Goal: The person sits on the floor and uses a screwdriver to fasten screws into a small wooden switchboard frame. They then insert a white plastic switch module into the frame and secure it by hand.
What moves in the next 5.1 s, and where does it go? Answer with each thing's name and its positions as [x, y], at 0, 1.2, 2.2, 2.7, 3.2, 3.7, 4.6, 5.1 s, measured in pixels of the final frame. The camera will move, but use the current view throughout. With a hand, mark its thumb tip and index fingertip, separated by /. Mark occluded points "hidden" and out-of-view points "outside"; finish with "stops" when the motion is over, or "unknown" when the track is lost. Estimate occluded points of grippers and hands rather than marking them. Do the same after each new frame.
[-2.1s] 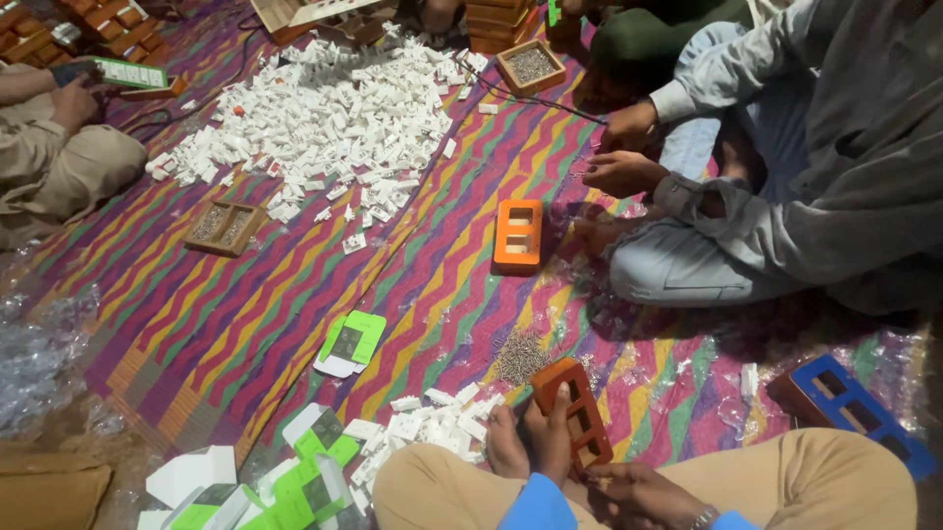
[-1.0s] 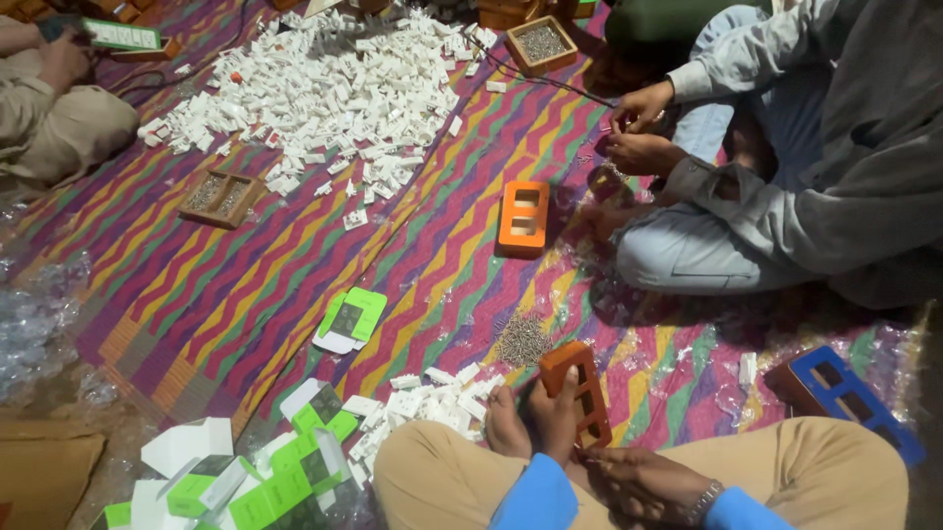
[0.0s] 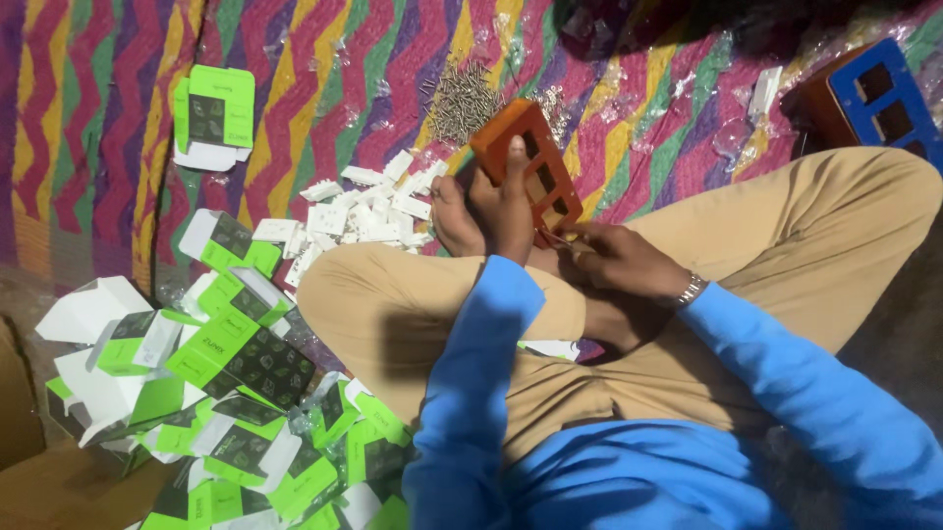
screwdriver with yellowish handle: [563, 246] [558, 252] [560, 267] [564, 262] [567, 260] [564, 258] [569, 245] [576, 242]
left hand: [515, 142]/[506, 136] [504, 136]/[503, 130] [521, 143]/[517, 136] [521, 145]/[514, 138] [527, 144]/[519, 141] [521, 147]/[517, 139] [526, 149]/[522, 141] [538, 149]/[529, 139]
right hand: [574, 261]/[555, 235] [563, 259]/[552, 238] [569, 279]/[552, 257] [578, 267]/[559, 268] [576, 262]/[561, 265] [569, 261]/[556, 269] [585, 261]/[568, 244] [592, 252]/[572, 235]

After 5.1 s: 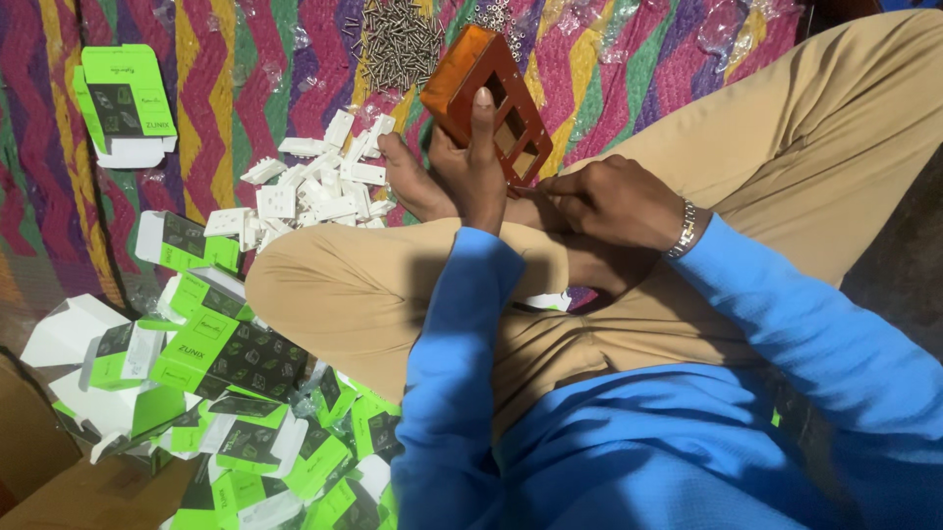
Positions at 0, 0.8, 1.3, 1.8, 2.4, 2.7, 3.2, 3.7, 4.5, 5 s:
reddish-brown wooden switchboard frame: [488, 106] [486, 108] [474, 115] [480, 114] [479, 115] [479, 115] [473, 123] [471, 130] stops
screwdriver with yellowish handle: [542, 194] [543, 194] [526, 192] [528, 194] [539, 195] [532, 197] [544, 210] [553, 231] [543, 226] [541, 226]
left hand: [480, 96]/[473, 84] [476, 99]/[467, 86] [445, 102]/[438, 93] [467, 102]/[454, 89] [458, 105]/[454, 100] [455, 103]/[451, 94] [434, 109]/[427, 93] [444, 123]/[432, 110] [457, 141]/[417, 123] [458, 145]/[407, 126]
right hand: [560, 204]/[538, 186] [552, 199]/[543, 204] [544, 223]/[535, 206] [544, 218]/[529, 213] [544, 207]/[538, 210] [541, 210]/[540, 213] [548, 229]/[525, 199] [556, 251]/[547, 229] [552, 248]/[535, 212] [550, 249]/[535, 214]

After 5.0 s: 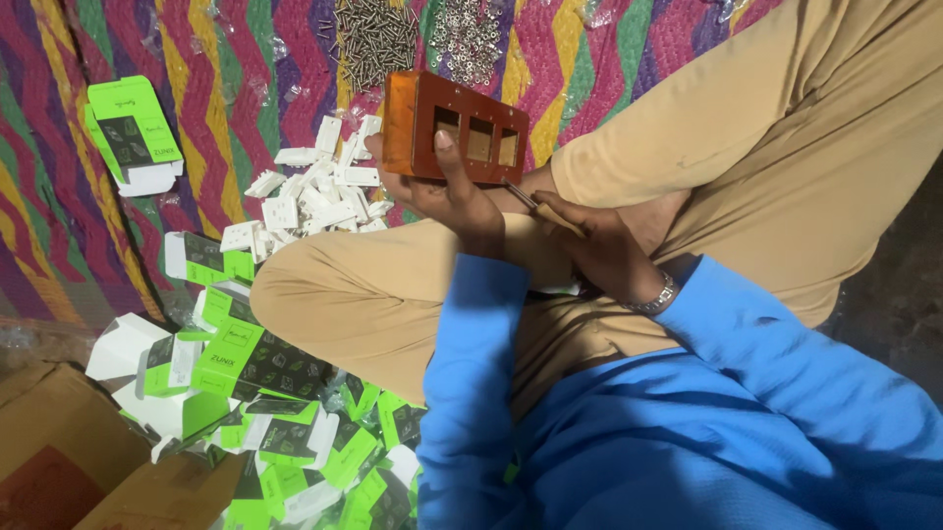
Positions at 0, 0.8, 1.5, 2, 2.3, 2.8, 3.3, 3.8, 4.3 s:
screwdriver with yellowish handle: [544, 211] [547, 209] [551, 209] [538, 194] [534, 191] [544, 190] [531, 184] [545, 186] [526, 183]
left hand: [441, 143]/[392, 127] [443, 137]/[417, 116] [461, 132]/[441, 117] [459, 129]/[395, 130] [443, 140]/[387, 141] [469, 137]/[381, 138] [435, 138]/[384, 143] [457, 135]/[418, 123] [430, 134]/[386, 148]
right hand: [554, 233]/[537, 199] [554, 229]/[540, 199] [561, 200]/[541, 218] [544, 192]/[550, 217] [546, 210]/[545, 186] [559, 196]/[529, 189] [566, 239]/[535, 186] [563, 203]/[532, 176] [554, 205]/[519, 186]

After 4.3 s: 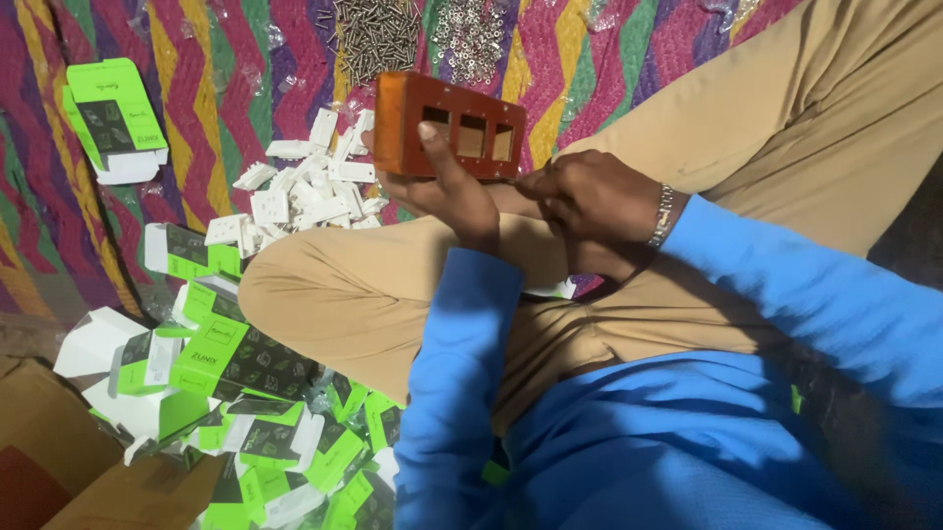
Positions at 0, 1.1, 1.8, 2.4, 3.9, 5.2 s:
screwdriver with yellowish handle: [519, 184] [545, 201] [542, 195] [529, 186] [522, 169] [519, 171]
left hand: [424, 131]/[377, 144] [423, 144]/[384, 137] [431, 144]/[394, 138] [417, 142]/[391, 141] [405, 127]/[385, 122] [424, 127]/[391, 135]
right hand: [546, 207]/[512, 186] [565, 227]/[541, 193] [562, 221]/[541, 190] [552, 218]/[538, 192] [541, 189]/[529, 153] [552, 181]/[535, 149]

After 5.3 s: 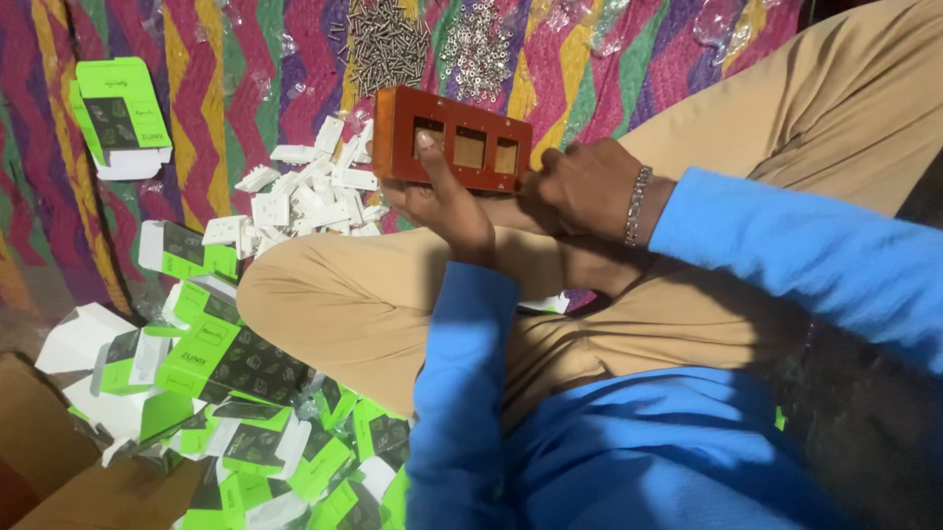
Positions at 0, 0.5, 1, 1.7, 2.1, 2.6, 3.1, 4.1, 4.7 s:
screwdriver with yellowish handle: [522, 184] [559, 183] [541, 195] [546, 196] [534, 193] [532, 190] [540, 187] [542, 187] [518, 192]
left hand: [423, 137]/[397, 139] [414, 142]/[400, 133] [419, 145]/[394, 142] [422, 144]/[393, 143] [429, 139]/[382, 142] [429, 139]/[387, 144] [431, 141]/[394, 144] [440, 138]/[388, 137] [443, 131]/[393, 133]
right hand: [544, 205]/[533, 180] [580, 205]/[567, 176] [570, 219]/[548, 194] [557, 208]/[538, 188] [556, 224]/[541, 190] [549, 218]/[541, 193] [551, 196]/[525, 192] [551, 204]/[535, 198] [539, 229]/[541, 200]

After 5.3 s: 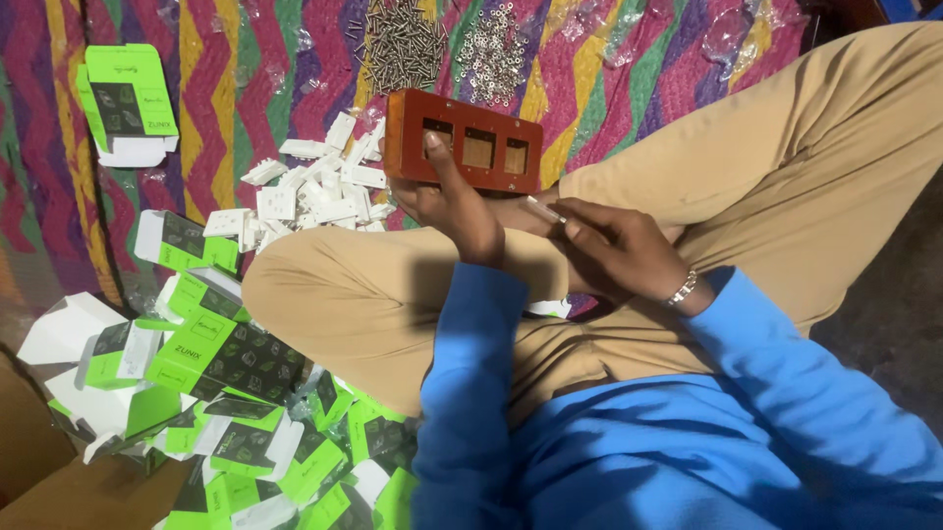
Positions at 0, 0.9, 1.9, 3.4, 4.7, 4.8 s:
reddish-brown wooden switchboard frame: [463, 141] [465, 143] [466, 142] [468, 143] [488, 140] [489, 138]
screwdriver with yellowish handle: [558, 219] [551, 205] [554, 190] [558, 191] [574, 195] [588, 173]
left hand: [430, 136]/[405, 138] [433, 143]/[403, 142] [437, 136]/[398, 138] [432, 143]/[402, 142] [453, 144]/[405, 143] [457, 139]/[410, 137]
right hand: [572, 232]/[560, 202] [567, 226]/[550, 195] [557, 195]/[538, 188] [572, 202]/[557, 187] [580, 219]/[593, 201] [587, 196]/[602, 178]

